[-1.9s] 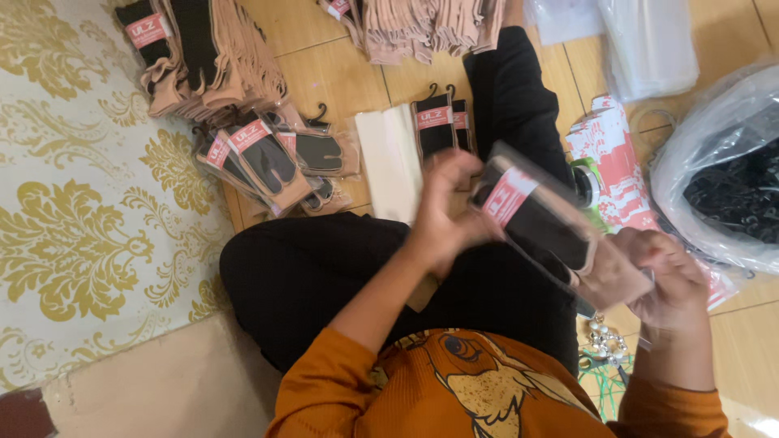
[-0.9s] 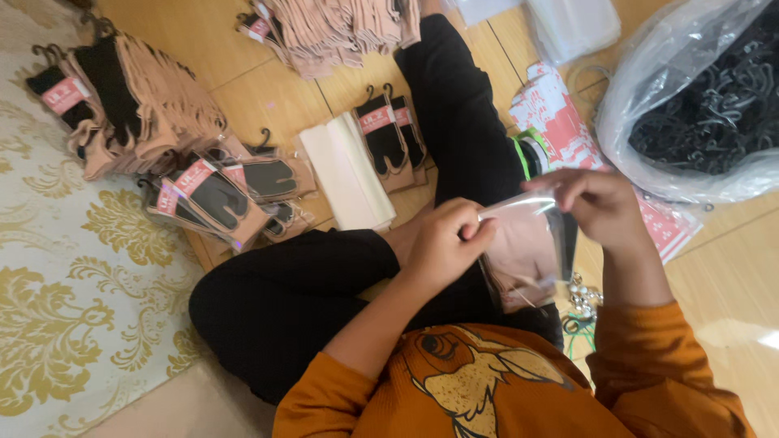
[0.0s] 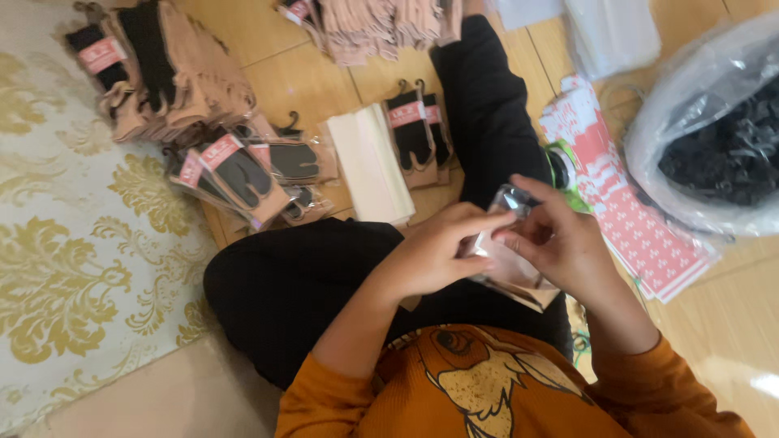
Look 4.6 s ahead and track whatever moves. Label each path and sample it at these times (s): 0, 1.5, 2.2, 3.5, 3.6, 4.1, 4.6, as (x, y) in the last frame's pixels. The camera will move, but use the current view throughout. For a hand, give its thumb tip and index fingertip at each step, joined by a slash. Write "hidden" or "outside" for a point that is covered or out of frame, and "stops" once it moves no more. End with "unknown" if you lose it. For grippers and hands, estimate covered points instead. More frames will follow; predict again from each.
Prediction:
black and beige sock pair in clear bag: (511, 249) (211, 177) stops
black and beige sock pair: (411, 137) (432, 233) (469, 240) (525, 266) (519, 276) (522, 221) (527, 248)
clear plastic bag: hidden (350, 154) (427, 214) (524, 267) (518, 276) (525, 224) (528, 242)
left hand: (489, 261)/(505, 212) (328, 161)/(339, 164) (416, 202)/(411, 204) (491, 225)/(483, 209) (484, 215)/(470, 194) (452, 200)/(455, 170) (505, 188)/(511, 177)
right hand: (510, 236)/(516, 182) (442, 237)/(440, 229) (480, 218)/(466, 192) (508, 213)/(509, 191) (490, 217)/(500, 204) (613, 234)/(598, 246) (566, 180)/(558, 181)

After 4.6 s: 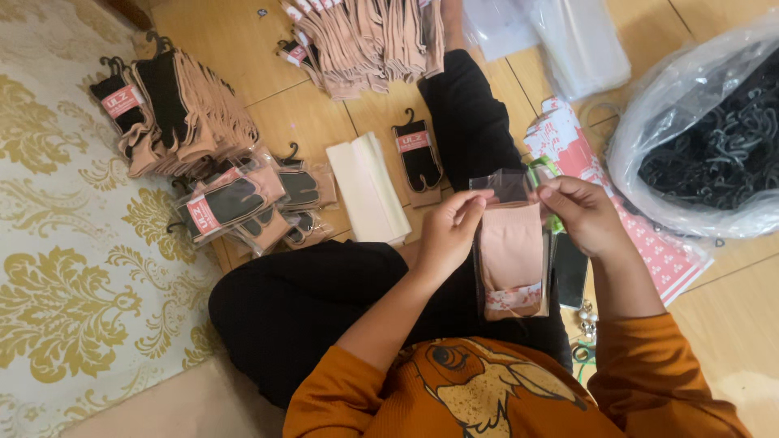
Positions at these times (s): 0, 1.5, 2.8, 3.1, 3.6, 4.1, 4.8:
black and beige sock pair: (514, 259) (352, 188) (235, 198) stops
black and beige sock pair: (417, 162) (417, 162) (422, 214) (409, 233) (442, 242) (427, 238) (497, 293)
clear plastic bag: (514, 253) (352, 188) (235, 198) stops
clear plastic bag: hidden hidden (354, 174) (380, 191) (412, 222) (429, 231) (500, 293)
left hand: (487, 204)/(492, 194) (346, 237)/(326, 180) (329, 178)/(342, 188) (342, 188)/(354, 199) (397, 208)/(395, 210) (396, 213)/(416, 221) (459, 224)/(459, 228)
right hand: (545, 193)/(538, 194) (475, 209)/(485, 163) (430, 219)/(437, 207) (416, 237)/(421, 212) (451, 229)/(446, 201) (446, 231)/(442, 181) (470, 244)/(476, 228)

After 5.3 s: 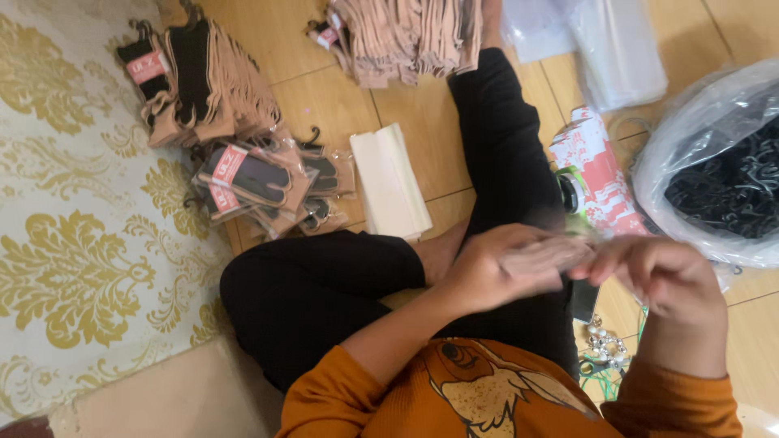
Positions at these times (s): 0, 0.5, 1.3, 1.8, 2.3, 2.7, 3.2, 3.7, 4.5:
black and beige sock pair: (545, 255) (539, 264) (528, 259) (483, 236) (246, 176) stops
bunch of labelled sock pairs: (411, 36) (411, 36) (411, 36) (411, 36) (411, 36) (411, 36) (392, 4) outside (451, 149)
clear plastic bag: (545, 255) (536, 260) (524, 253) (482, 235) (246, 176) stops
left hand: (552, 296)/(557, 233) (511, 218)/(523, 211) (503, 232)/(499, 188) (452, 250)/(443, 232) (293, 235)/(294, 212) (370, 113)/(353, 94) (363, 3)/(352, 22) (403, 10)/(380, 1) (378, 199)/(358, 198)
right hand: (641, 272)/(628, 274) (571, 202)/(569, 199) (587, 243)/(592, 244) (533, 237)/(576, 179) (495, 218)/(493, 199) (464, 99)/(471, 79) (452, 17)/(460, 15) (452, 15)/outside (496, 123)/(511, 113)

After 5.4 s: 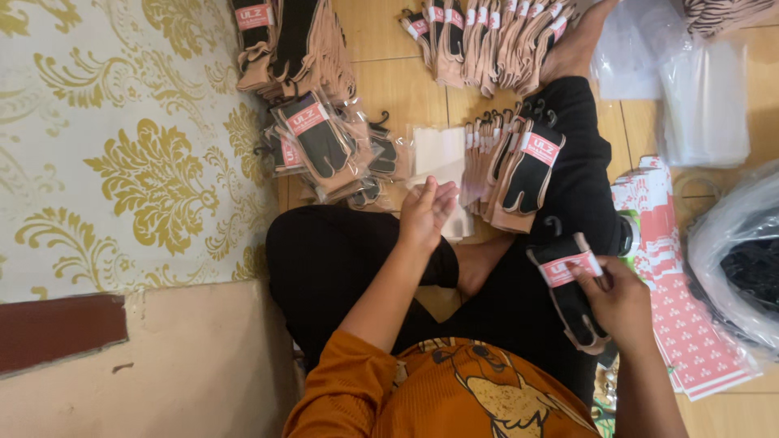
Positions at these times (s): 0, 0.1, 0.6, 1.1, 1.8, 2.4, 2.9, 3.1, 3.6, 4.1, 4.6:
black and beige sock pair: (572, 290) (552, 283) (517, 279) (521, 246) (562, 330) (621, 281) (592, 280) (624, 289) (572, 278) (593, 277) (324, 170)
clear plastic bag: (436, 180) (458, 193) (499, 229) (504, 230) (562, 330) (625, 281) (594, 275) (625, 287) (572, 278) (593, 277) (324, 170)
left hand: (433, 178)/(439, 186) (436, 179)/(443, 186) (497, 235)/(490, 237) (505, 236)/(499, 230) (545, 274)/(543, 263) (567, 276)/(568, 205) (580, 216)/(591, 211) (594, 242)/(611, 257) (544, 248)/(569, 220) (563, 285)/(595, 244) (448, 200)/(450, 184)
right hand: (575, 271)/(587, 267) (559, 277)/(570, 264) (518, 259)/(550, 217) (512, 242)/(519, 208) (555, 269)/(562, 254) (698, 315)/(668, 300) (637, 227)/(631, 230) (660, 238)/(662, 245) (621, 268)/(625, 268) (609, 283)/(614, 237) (552, 184)/(564, 169)

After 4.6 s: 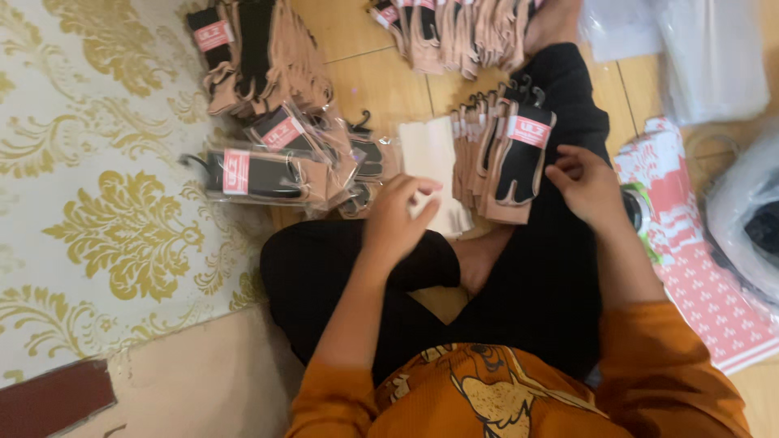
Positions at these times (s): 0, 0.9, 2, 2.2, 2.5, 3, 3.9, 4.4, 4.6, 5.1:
black and beige sock pair: (520, 161) (502, 242) (519, 241) (496, 238) (561, 309) (548, 261) (587, 287) (580, 268) (580, 267) (455, 202)
clear plastic bag: hidden (430, 162) (498, 223) (488, 224) (559, 302) (548, 261) (586, 285) (579, 267) (579, 267) (455, 202)
left hand: (435, 206)/(435, 189) (407, 154)/(418, 169) (485, 212)/(499, 209) (455, 208)/(484, 221) (531, 250)/(529, 245) (497, 203)/(500, 201) (563, 227)/(579, 236) (543, 244)/(558, 217) (541, 253)/(558, 221) (424, 240)/(419, 203)
right hand: (549, 170)/(560, 150) (507, 249)/(517, 236) (508, 222)/(518, 181) (509, 263)/(516, 200) (587, 276)/(582, 253) (606, 273)/(605, 266) (633, 225)/(638, 231) (640, 245)/(645, 244) (646, 263)/(652, 264) (578, 243)/(597, 189)

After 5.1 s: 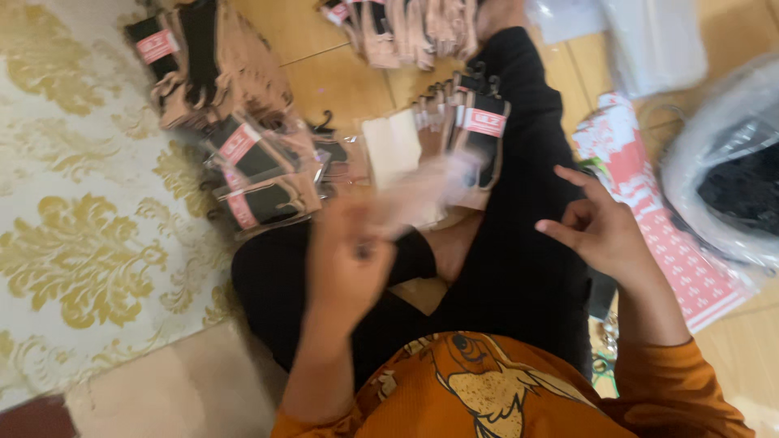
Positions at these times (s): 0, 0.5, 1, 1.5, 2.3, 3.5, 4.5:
black and beige sock pair: (420, 195) (247, 194) stops
black and beige sock pair: (480, 140) (480, 140) (484, 144) (464, 232) (478, 230) (517, 238) (584, 264)
clear plastic bag: (420, 195) (247, 194) stops
clear plastic bag: hidden hidden (369, 132) (390, 150) (458, 197) (517, 238) (579, 257)
left hand: (388, 235)/(379, 198) (376, 180)/(368, 165) (373, 167)/(374, 169) (367, 150)/(382, 164) (467, 202)/(463, 196) (465, 186)/(466, 188) (539, 231)/(552, 245)
right hand: (543, 225)/(557, 170) (520, 142)/(519, 128) (483, 127)/(495, 124) (460, 235)/(475, 216) (484, 219)/(490, 177) (569, 244)/(575, 233) (619, 200)/(620, 221)

